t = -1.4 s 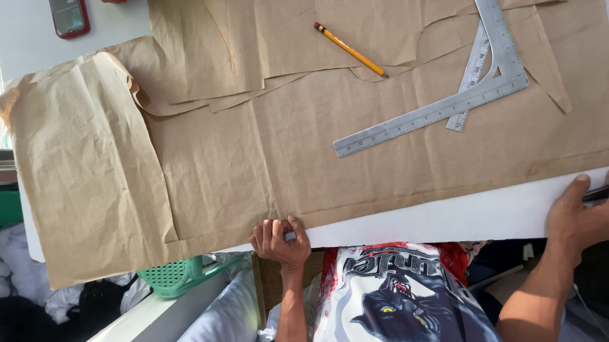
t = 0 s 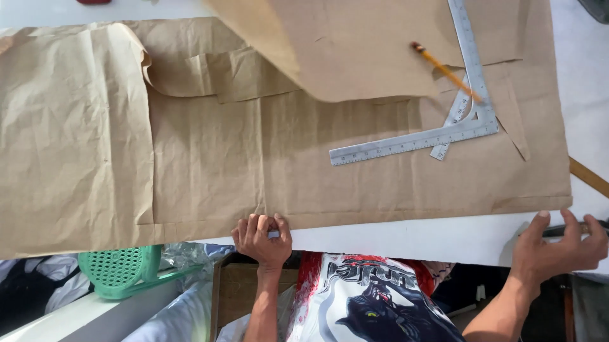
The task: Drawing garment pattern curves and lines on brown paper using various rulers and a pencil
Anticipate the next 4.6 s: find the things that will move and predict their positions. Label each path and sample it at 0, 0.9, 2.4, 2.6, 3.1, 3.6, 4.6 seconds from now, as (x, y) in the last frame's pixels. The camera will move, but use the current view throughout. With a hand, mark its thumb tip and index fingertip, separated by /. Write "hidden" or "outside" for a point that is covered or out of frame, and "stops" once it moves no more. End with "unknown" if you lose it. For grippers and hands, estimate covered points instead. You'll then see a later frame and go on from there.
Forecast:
yellow pencil with red eraser: (447, 73) outside (558, 215) stops
right hand: (543, 209)/(562, 212) (514, 2)/outside (547, 218)/(548, 239) (548, 217)/(548, 234) stops

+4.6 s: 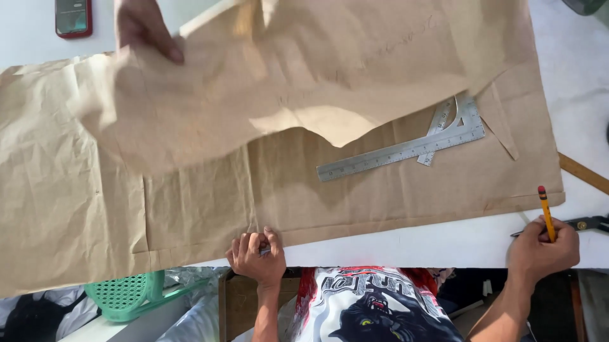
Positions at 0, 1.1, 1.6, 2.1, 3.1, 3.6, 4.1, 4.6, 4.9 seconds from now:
yellow pencil with red eraser: (547, 215) (549, 215) (551, 215) (552, 214) (548, 211) (553, 210) (571, 221) (551, 221) (540, 220)
small blue-gray object: (265, 250) (265, 250) (265, 250) (264, 251) (266, 255) (416, 261) hidden hidden hidden
left hand: (261, 230)/(268, 247) (262, 230)/(267, 248) (261, 231)/(266, 247) (261, 231)/(265, 248) (260, 236)/(267, 253) (436, 271)/(426, 263) (436, 324)/(437, 317) (429, 309)/(430, 312) (429, 313)/(431, 317)
right hand: (542, 218)/(543, 230) (544, 217)/(544, 227) (548, 216)/(547, 232) (547, 216)/(547, 227) (546, 226)/(545, 221) (545, 225)/(546, 226) (545, 237)/(552, 240) (543, 234)/(557, 214) (539, 222)/(549, 212)

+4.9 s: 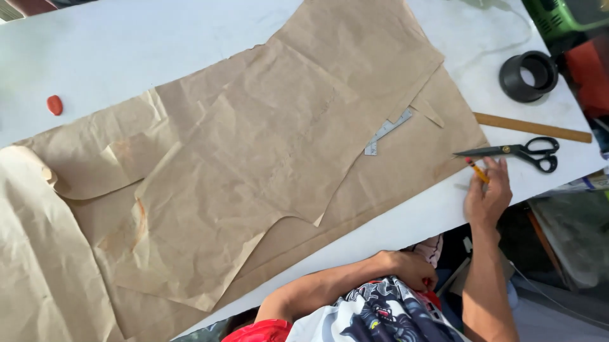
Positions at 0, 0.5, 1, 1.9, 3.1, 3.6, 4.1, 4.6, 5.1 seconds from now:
yellow pencil with red eraser: (479, 172) (468, 169) (473, 167) (485, 167) (485, 166) (480, 166) (485, 163) (485, 159) (479, 165)
left hand: (424, 289)/(427, 292) (428, 298)/(426, 294) (432, 301)/(437, 300) (446, 300)/(449, 302) unknown
right hand: (479, 174)/(482, 162) (476, 173)/(481, 152) (478, 172)/(491, 151) (484, 176)/(487, 164) (488, 174)/(491, 162) (482, 175)/(484, 163) stops

